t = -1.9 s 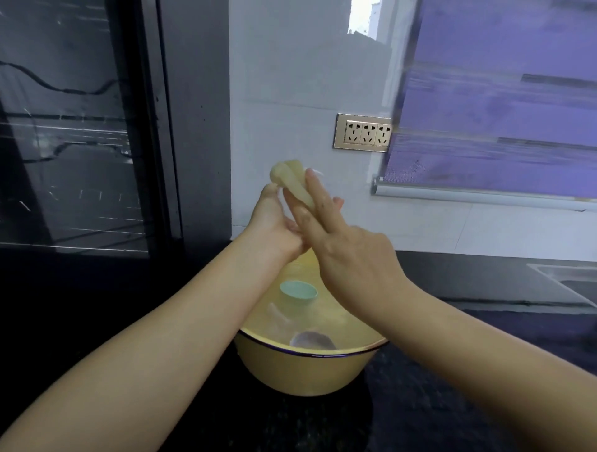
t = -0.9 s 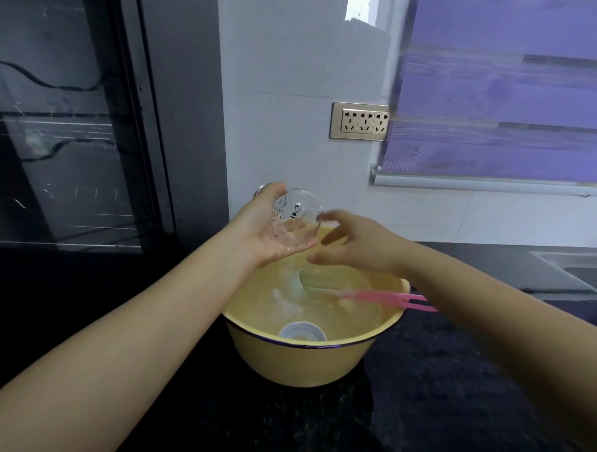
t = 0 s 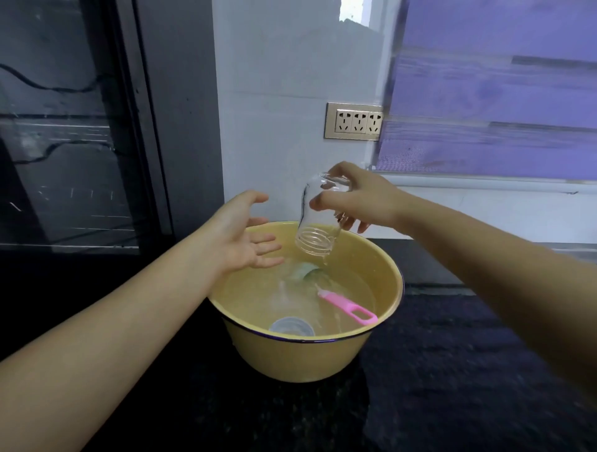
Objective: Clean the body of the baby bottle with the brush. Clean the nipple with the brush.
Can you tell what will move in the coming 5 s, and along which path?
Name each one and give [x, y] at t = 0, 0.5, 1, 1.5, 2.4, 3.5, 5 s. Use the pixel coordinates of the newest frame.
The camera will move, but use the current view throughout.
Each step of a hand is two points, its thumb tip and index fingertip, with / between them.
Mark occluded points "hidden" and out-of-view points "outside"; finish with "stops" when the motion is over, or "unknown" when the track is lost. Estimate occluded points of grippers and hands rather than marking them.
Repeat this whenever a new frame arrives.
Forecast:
clear glass baby bottle: [322, 214] [332, 229] [414, 211] [430, 249] [417, 297] [413, 310] [413, 310]
pink-handled sponge brush: [338, 300] [338, 300] [338, 300] [338, 300] [338, 300] [342, 313] [298, 226]
left hand: [273, 203]/[277, 225] [281, 233]/[279, 241] [285, 240]/[285, 244] [286, 242]/[287, 246] [287, 244]/[288, 247] [289, 309]/[282, 304] [263, 194]/[278, 202]
right hand: [309, 202]/[320, 181] [314, 217]/[321, 196] [429, 195]/[418, 206] [447, 246]/[421, 257] [404, 318]/[418, 282] [318, 313]/[316, 305] [312, 228]/[299, 220]

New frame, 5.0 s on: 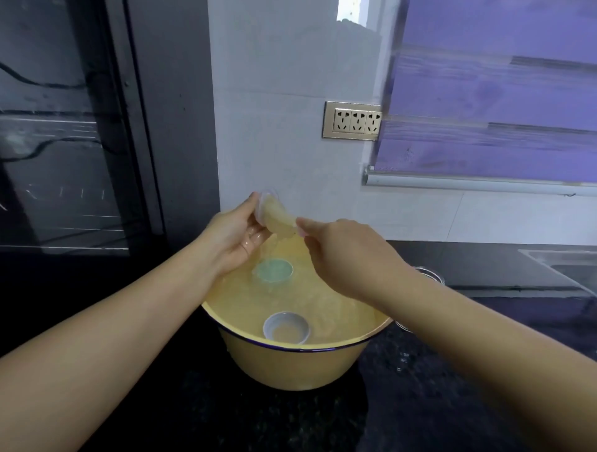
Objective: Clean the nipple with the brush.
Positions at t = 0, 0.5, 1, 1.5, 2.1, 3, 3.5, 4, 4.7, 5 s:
pink-handled sponge brush: [297, 229] [315, 240] [332, 235] [326, 244] [338, 247] [319, 231] [372, 256] [353, 272] [325, 233] [302, 226]
clear silicone nipple: [264, 208] [276, 214] [288, 213] [285, 227] [285, 215] [297, 223] [298, 226] [276, 230] [278, 218] [287, 222]
left hand: [260, 194]/[275, 203] [271, 201]/[279, 212] [283, 194]/[294, 206] [283, 210]/[287, 223] [280, 197]/[290, 212] [307, 206]/[301, 223] [299, 208]/[306, 218] [286, 207]/[285, 218] [272, 206]/[288, 217] [284, 210]/[294, 211]
right hand: [310, 230]/[297, 222] [303, 241]/[299, 243] [338, 226]/[329, 243] [327, 248]/[332, 247] [330, 243]/[312, 259] [333, 237]/[318, 210] [352, 236]/[344, 250] [342, 266]/[344, 271] [333, 240]/[319, 200] [323, 247]/[291, 200]

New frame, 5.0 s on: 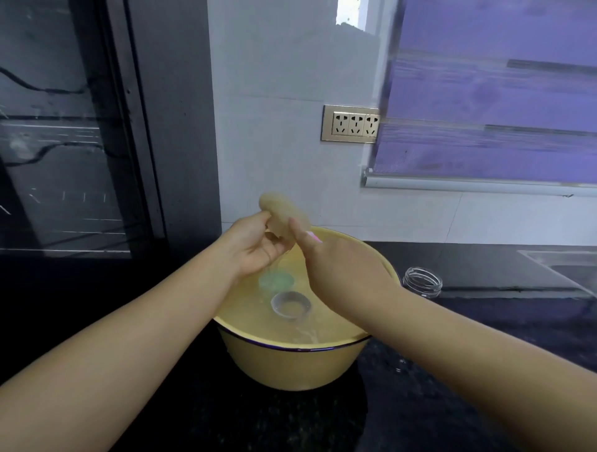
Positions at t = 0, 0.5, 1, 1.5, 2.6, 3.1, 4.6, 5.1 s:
pink-handled sponge brush: [300, 228] [340, 268] [358, 235] [293, 220] [309, 218] [342, 231] [349, 273] [298, 207]
clear silicone nipple: [286, 224] [303, 232] [298, 233] hidden [298, 225] [298, 216] [275, 209] [297, 228]
left hand: [283, 213]/[293, 213] [304, 228]/[304, 221] [294, 236]/[295, 218] [286, 229]/[295, 219] [300, 226]/[292, 200] [291, 225]/[292, 203] [266, 201]/[266, 192] [296, 225]/[303, 225]
right hand: [321, 248]/[290, 202] [344, 264]/[333, 254] [353, 233]/[341, 221] [327, 250]/[299, 204] [327, 231]/[306, 208] [333, 225]/[321, 211] [309, 220]/[292, 219] [305, 223]/[286, 191]

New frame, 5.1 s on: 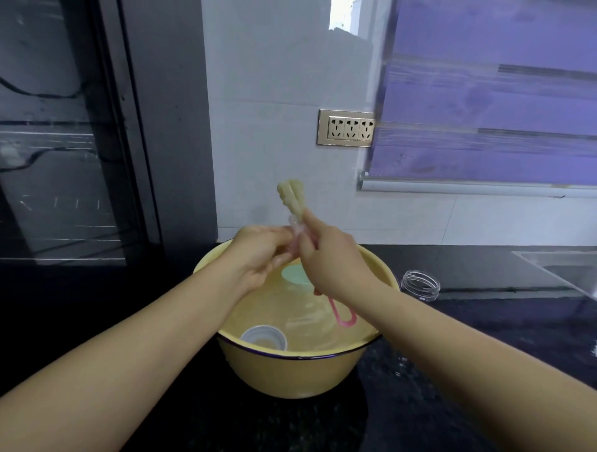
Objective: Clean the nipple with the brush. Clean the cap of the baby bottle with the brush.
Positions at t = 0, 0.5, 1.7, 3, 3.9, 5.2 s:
pink-handled sponge brush: [298, 214] [300, 223] [336, 324] stops
clear silicone nipple: [295, 233] [269, 219] [300, 236] [416, 236] [426, 282] [412, 322]
left hand: [294, 230]/[301, 230] [273, 221]/[279, 219] [294, 227]/[293, 227] [312, 245]/[314, 251] [308, 246]/[313, 253] [303, 282]/[299, 284]
right hand: [303, 229]/[284, 196] [310, 229]/[301, 199] [315, 269]/[315, 259] [400, 250]/[397, 226] [414, 273]/[416, 269] [337, 274]/[326, 271]

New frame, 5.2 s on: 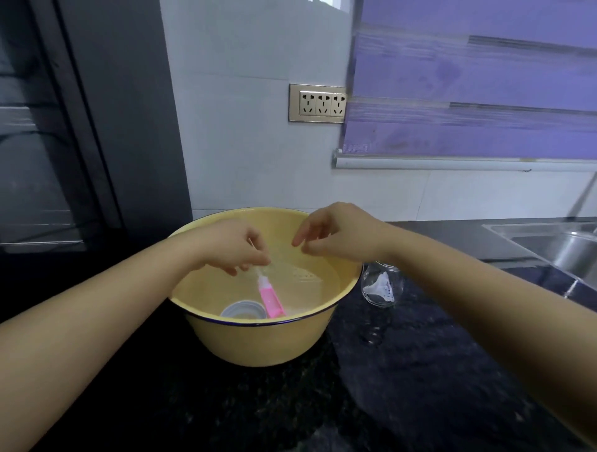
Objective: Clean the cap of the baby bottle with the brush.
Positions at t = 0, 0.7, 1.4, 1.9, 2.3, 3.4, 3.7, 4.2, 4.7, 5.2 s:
pink-handled sponge brush: [268, 292] [284, 267] [278, 242] [269, 237] [280, 212] [227, 210] [265, 212] [263, 219] [225, 240] [225, 214]
pale blue-white screw ring cap: [244, 311] [242, 298] [238, 292] [238, 270] [233, 231] [231, 225] [233, 229] [232, 234] [228, 222] [232, 233]
left hand: [271, 257]/[267, 259] [241, 286]/[238, 291] [230, 279]/[232, 291] [249, 259]/[244, 269] [244, 216]/[248, 231] [233, 207]/[244, 220] [237, 212]/[248, 223] [236, 216]/[248, 227] [230, 204]/[234, 216] [242, 214]/[250, 230]
right hand: [302, 247]/[291, 245] [304, 268]/[286, 261] [289, 240]/[287, 242] [298, 229]/[249, 224] [309, 221]/[272, 217] [271, 213]/[247, 200] [303, 225]/[271, 220] [303, 236]/[271, 229] [246, 248]/[216, 223] [276, 218]/[244, 200]

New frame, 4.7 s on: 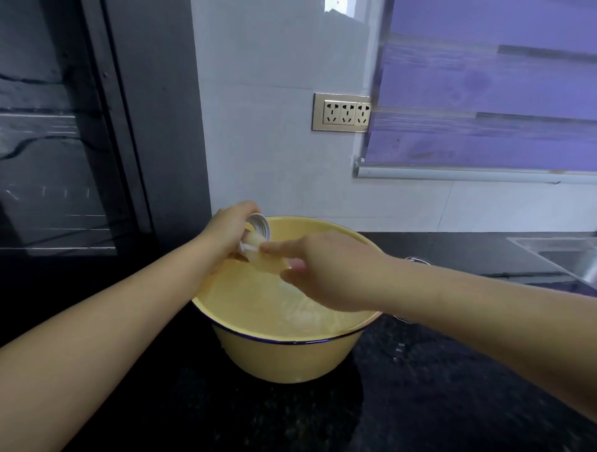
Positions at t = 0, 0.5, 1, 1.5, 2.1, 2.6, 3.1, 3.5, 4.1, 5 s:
pink-handled sponge brush: [294, 264] [293, 236] [299, 267] [321, 264] [310, 299] [312, 253] [290, 229] [364, 287] [328, 267] [342, 298]
pale blue-white screw ring cap: [256, 232] [260, 243] [258, 241] [261, 248] [265, 260] [267, 249] [280, 243] [291, 211] [296, 207] [287, 206]
left hand: [258, 214]/[262, 226] [270, 224]/[277, 241] [269, 215]/[271, 232] [273, 223]/[281, 243] [273, 230]/[269, 254] [274, 233]/[272, 241] [282, 235]/[292, 235] [287, 213]/[286, 216] [288, 223]/[284, 227] [285, 207]/[286, 212]
right hand: [279, 261]/[248, 234] [309, 230]/[276, 211] [303, 262]/[271, 254] [315, 257]/[284, 244] [323, 296]/[296, 296] [335, 250]/[295, 226] [304, 231]/[281, 192] [313, 237]/[299, 238] [295, 242]/[292, 234] [286, 262]/[291, 267]

